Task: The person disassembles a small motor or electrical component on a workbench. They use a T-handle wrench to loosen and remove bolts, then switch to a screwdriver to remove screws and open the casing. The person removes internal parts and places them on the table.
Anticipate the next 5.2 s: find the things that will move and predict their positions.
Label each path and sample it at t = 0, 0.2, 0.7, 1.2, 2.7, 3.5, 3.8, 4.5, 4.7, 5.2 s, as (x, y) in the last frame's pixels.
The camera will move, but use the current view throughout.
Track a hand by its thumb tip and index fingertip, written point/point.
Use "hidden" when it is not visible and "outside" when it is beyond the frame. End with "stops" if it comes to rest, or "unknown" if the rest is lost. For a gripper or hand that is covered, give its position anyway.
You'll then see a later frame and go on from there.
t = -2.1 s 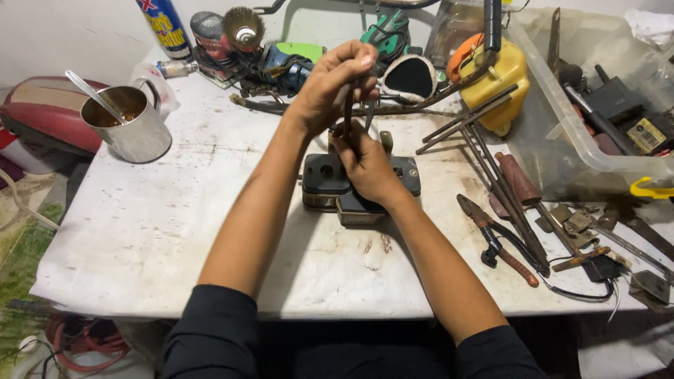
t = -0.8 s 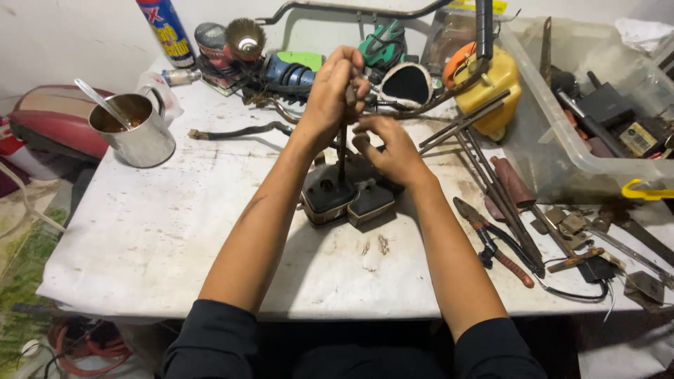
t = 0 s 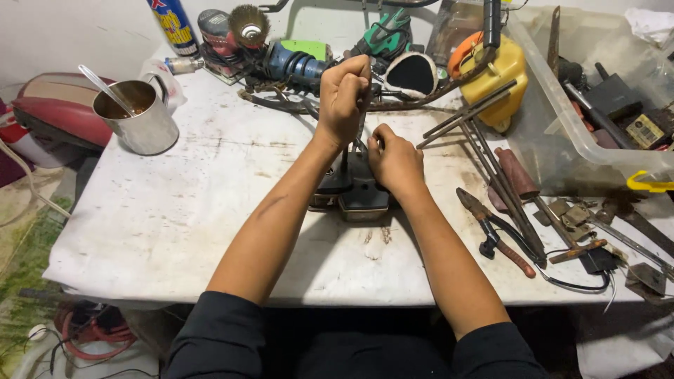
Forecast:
T-handle socket wrench: (348, 126) (347, 128) (354, 111) (353, 116) (352, 131) (348, 130) (353, 118) (371, 133) (356, 123) (352, 120)
left hand: (362, 78)/(355, 97) (360, 79)/(355, 97) (366, 104)/(370, 78) (350, 202)/(337, 162) (345, 188)/(333, 168) (345, 188)/(332, 165) (345, 185)/(332, 161) (342, 182)/(334, 159) stops
right hand: (371, 141)/(375, 142) (372, 140)/(375, 142) (320, 28)/(360, 105) (351, 82)/(357, 67) (316, 82)/(358, 103) (336, 91)/(360, 45) (345, 99)/(366, 50) (381, 102)/(357, 118) (326, 64)/(339, 48) (292, 59)/(360, 36)

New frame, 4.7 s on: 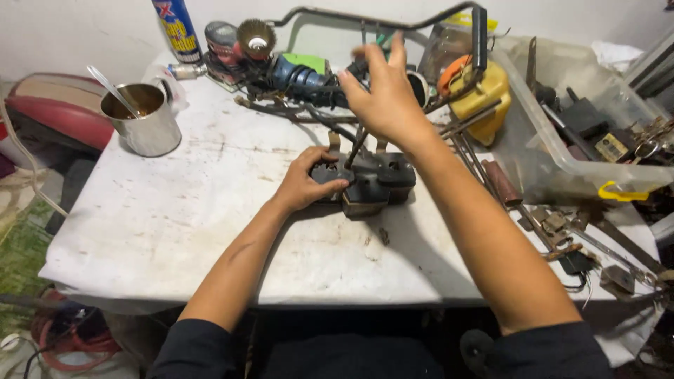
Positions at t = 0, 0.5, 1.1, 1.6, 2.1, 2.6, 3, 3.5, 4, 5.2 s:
T-handle socket wrench: (363, 126) (358, 125) (357, 132) (357, 127) (361, 122) (346, 125) (356, 118) (339, 98) (308, 97) (302, 97)
small dark nut: hidden hidden hidden hidden hidden hidden hidden hidden (339, 167) (445, 174)
left hand: (346, 184)/(337, 161) (343, 183)/(337, 161) (344, 183)/(336, 162) (345, 182)/(337, 162) (344, 182)/(336, 162) (345, 183)/(340, 159) (356, 150)/(358, 139) (357, 133)/(354, 119) (324, 128)/(322, 119) (321, 133)/(318, 123)
right hand: (340, 73)/(351, 60) (310, 67)/(368, 51) (360, 87)/(399, 57) (362, 93)/(363, 49) (364, 106)/(362, 67) (336, 102)/(342, 72) (349, 99)/(357, 96) (350, 100)/(352, 84) (344, 172)/(351, 166) (443, 177)/(440, 174)

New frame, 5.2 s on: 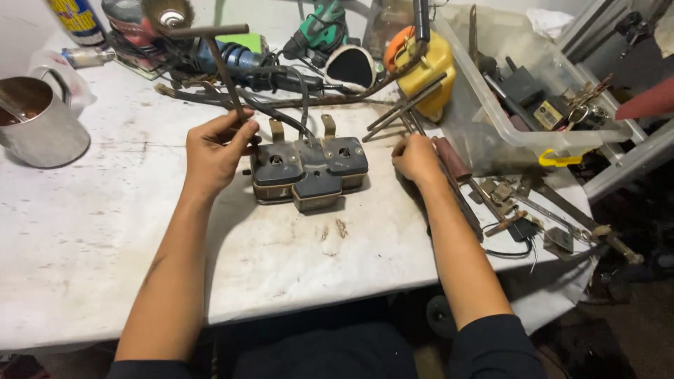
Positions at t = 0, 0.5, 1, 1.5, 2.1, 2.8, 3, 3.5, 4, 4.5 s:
T-handle socket wrench: (226, 82) (234, 91) (258, 107) (252, 120) (271, 110) (262, 99) (252, 103) (262, 109) (255, 99) (249, 107)
left hand: (256, 124)/(251, 112) (259, 128)/(254, 112) (264, 145)/(272, 134) (279, 194)/(277, 145) (262, 151)/(267, 139) (263, 150)/(265, 138) (264, 154)/(263, 139) (268, 156)/(265, 146) (267, 145)/(271, 136) (263, 141)/(269, 136)
right hand: (396, 157)/(392, 154) (314, 115)/(312, 96) (189, 19)/(268, 32) (215, 72)/(247, 65) (233, 101)/(274, 52) (246, 108)/(258, 98) (242, 110)/(254, 92) (246, 118)/(264, 116) (255, 114)/(247, 103) (264, 117)/(255, 112)

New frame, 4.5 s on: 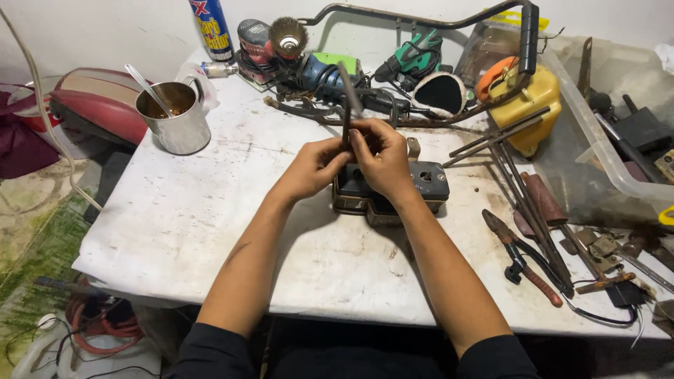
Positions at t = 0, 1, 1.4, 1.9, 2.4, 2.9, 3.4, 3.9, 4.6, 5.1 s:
T-handle socket wrench: (347, 121) (301, 97) (297, 105) (305, 139) (302, 160) stops
left hand: (350, 152)/(356, 149) (324, 112)/(319, 104) (308, 123)/(306, 120) (306, 154)/(300, 159) (310, 158)/(301, 149) (346, 171)/(346, 164) (345, 174)/(345, 168) (376, 167)/(373, 160) (408, 171)/(409, 168) (412, 171)/(417, 167)
right hand: (356, 131)/(349, 126) (351, 178)/(342, 158) (326, 217)/(323, 220) (382, 174)/(375, 169) (375, 176)/(371, 170) (435, 163)/(430, 153) (420, 179)/(414, 172) (426, 156)/(425, 157) (437, 177)/(435, 170) (437, 178)/(439, 176)

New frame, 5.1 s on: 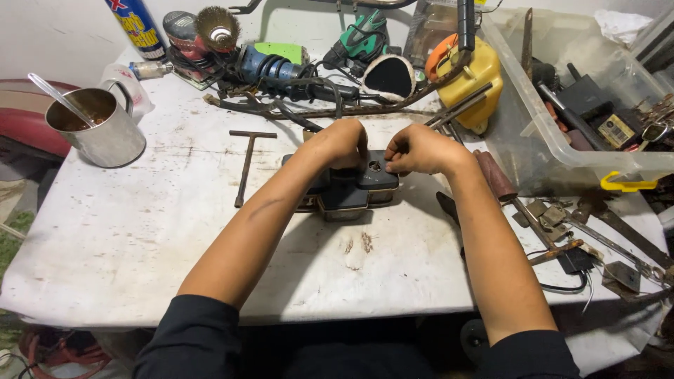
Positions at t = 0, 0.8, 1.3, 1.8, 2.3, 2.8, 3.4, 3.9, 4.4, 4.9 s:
small metal washer: (388, 163) (392, 160) (425, 165) (432, 178) stops
dark round washer: hidden hidden hidden (372, 166) (422, 161) (427, 170) stops
left hand: (363, 162)/(369, 158) (364, 165)/(362, 153) (363, 173)/(363, 153) (369, 176)/(362, 154) (425, 161)/(422, 143) (422, 151)/(423, 143) (355, 166)/(358, 153) (437, 144)/(443, 114) (539, 109)/(549, 82) (538, 80)/(559, 56)
right hand: (388, 167)/(391, 165) (391, 163)/(396, 161) (423, 161)/(427, 161) (437, 151)/(442, 152) (449, 157)/(450, 155) (494, 193)/(493, 185) (504, 191)/(502, 186) (637, 159)/(626, 150) (539, 151)/(534, 147) (579, 127)/(572, 124)

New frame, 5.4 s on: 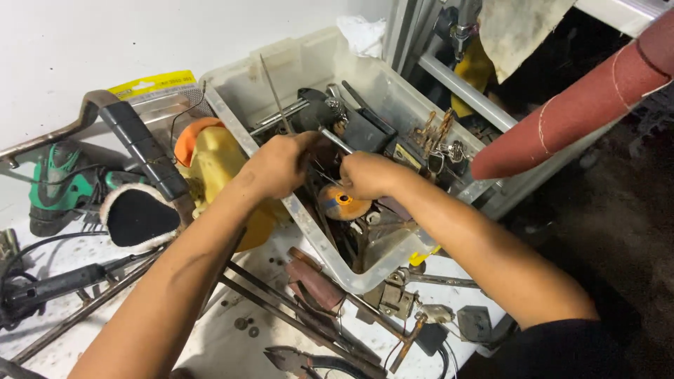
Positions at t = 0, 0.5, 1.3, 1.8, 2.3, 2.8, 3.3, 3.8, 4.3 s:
orange-handled screwdriver: (321, 271) (321, 271) (321, 271) (321, 271) (327, 281) (333, 346) outside outside outside
thin silver metal rod tool: (329, 177) (353, 138) (350, 173) stops
left hand: (311, 156)/(324, 140) (309, 158)/(316, 129) (307, 150)/(300, 135) (306, 156)/(298, 153) (299, 171)/(301, 141) (239, 353)/(284, 332) outside outside outside
right hand: (343, 192)/(348, 191) (390, 109)/(389, 126) (390, 123)/(384, 114) (363, 247)/(364, 248) (355, 315)/(357, 310) (389, 364)/(386, 373) outside outside outside

